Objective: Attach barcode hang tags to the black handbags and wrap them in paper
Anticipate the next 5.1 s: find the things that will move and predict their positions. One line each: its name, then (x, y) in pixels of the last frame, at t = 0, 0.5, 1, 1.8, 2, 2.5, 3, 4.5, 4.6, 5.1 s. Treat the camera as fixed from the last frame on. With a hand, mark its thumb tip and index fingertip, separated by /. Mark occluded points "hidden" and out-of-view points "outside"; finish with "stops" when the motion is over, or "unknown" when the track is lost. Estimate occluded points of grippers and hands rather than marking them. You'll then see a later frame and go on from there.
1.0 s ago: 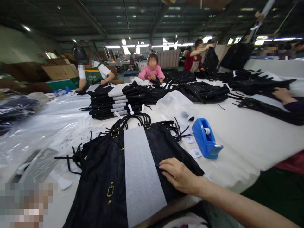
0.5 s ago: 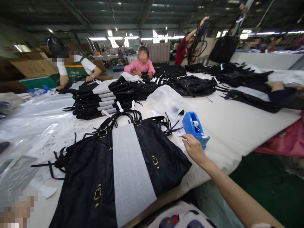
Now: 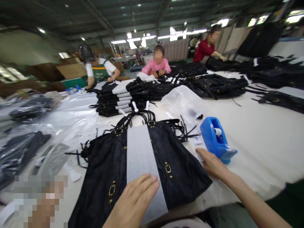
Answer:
stack of black handbags with white paper band: (142, 166) (143, 171) (146, 169) (148, 181) (148, 176) stops
left hand: (151, 226)/(154, 189) (140, 222)/(144, 189) (87, 200)/(82, 199) outside/(82, 211) (113, 170)/(116, 166) (122, 150)/(124, 149) (130, 147)/(122, 144) (118, 140)/(115, 143) (118, 140)/(116, 143) (68, 137)/(71, 136)
right hand: (205, 160)/(195, 150) (185, 152)/(183, 148) (177, 154)/(180, 151) (179, 179)/(175, 157) outside outside outside (161, 138)/(157, 136) (137, 140)/(133, 138) (119, 149)/(116, 139)

